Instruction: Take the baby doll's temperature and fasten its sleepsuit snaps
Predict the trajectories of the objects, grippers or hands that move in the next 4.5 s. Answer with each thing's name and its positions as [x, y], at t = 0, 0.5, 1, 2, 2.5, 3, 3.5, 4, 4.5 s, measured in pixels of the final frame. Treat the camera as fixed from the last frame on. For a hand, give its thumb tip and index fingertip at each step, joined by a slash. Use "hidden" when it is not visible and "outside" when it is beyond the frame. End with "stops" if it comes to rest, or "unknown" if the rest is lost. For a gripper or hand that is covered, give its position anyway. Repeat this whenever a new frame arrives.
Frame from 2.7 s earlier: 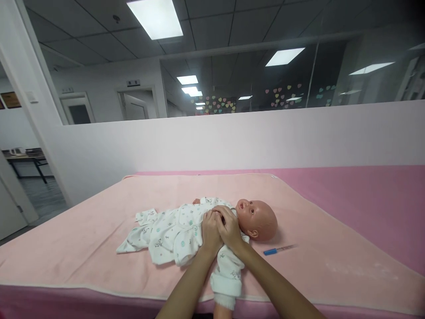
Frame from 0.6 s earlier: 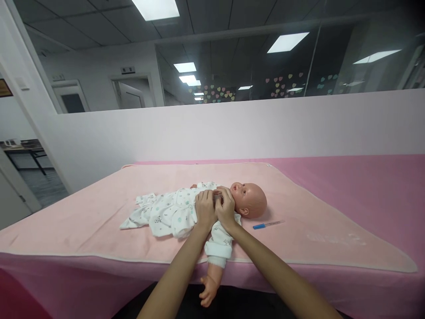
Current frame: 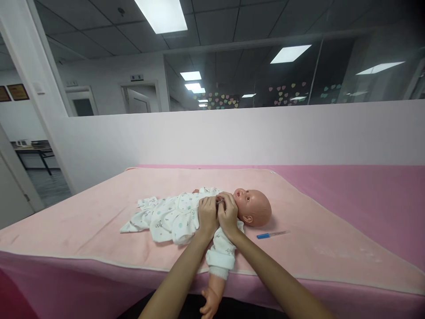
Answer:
left hand: [219, 203]/[220, 203] [215, 200]/[216, 199] [216, 204]/[219, 198] [204, 206]/[207, 203] [206, 207]/[207, 208] [204, 205]/[206, 206] [204, 209]/[206, 208] [193, 212]/[195, 216] [192, 211]/[195, 208]
right hand: [224, 204]/[217, 199] [221, 205]/[212, 198] [222, 200]/[217, 198] [226, 204]/[216, 201] [212, 210]/[207, 208] [209, 207]/[207, 206] [210, 207]/[210, 210] stops

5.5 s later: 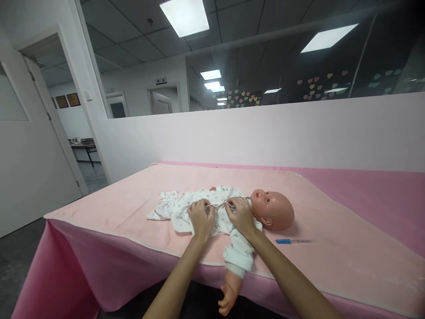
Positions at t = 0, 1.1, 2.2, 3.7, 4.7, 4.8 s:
left hand: [210, 207]/[212, 207] [211, 207]/[211, 208] [210, 202]/[212, 205] [240, 175]/[247, 173] [247, 194]/[242, 189] [247, 193]/[241, 190]
right hand: [228, 204]/[227, 206] [228, 204]/[227, 206] [228, 204]/[227, 207] [231, 203]/[227, 204] [280, 219]/[276, 221] [283, 222]/[279, 224]

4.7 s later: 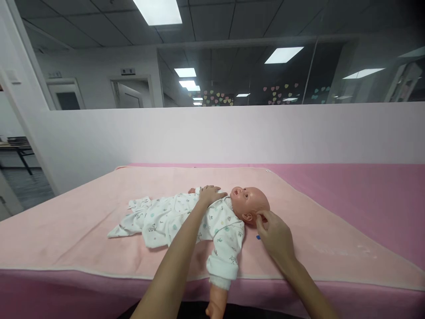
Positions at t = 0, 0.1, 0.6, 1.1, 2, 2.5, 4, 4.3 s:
clear thermometer case with blue cap: [260, 237] [260, 237] [268, 235] [273, 231] [275, 227] [282, 237] [290, 240] [263, 197]
left hand: [227, 193]/[222, 189] [227, 193]/[221, 190] [223, 193]/[220, 193] [230, 195]/[227, 197] [227, 196]/[227, 197] [226, 197]/[226, 198] [202, 180]/[203, 181] [205, 173]/[205, 174]
right hand: [260, 216]/[256, 218] [262, 219]/[259, 221] [266, 228]/[268, 233] [254, 230]/[262, 234] [274, 239]/[264, 230] [284, 242]/[284, 246] [286, 249]/[283, 252] [236, 207]/[234, 203]

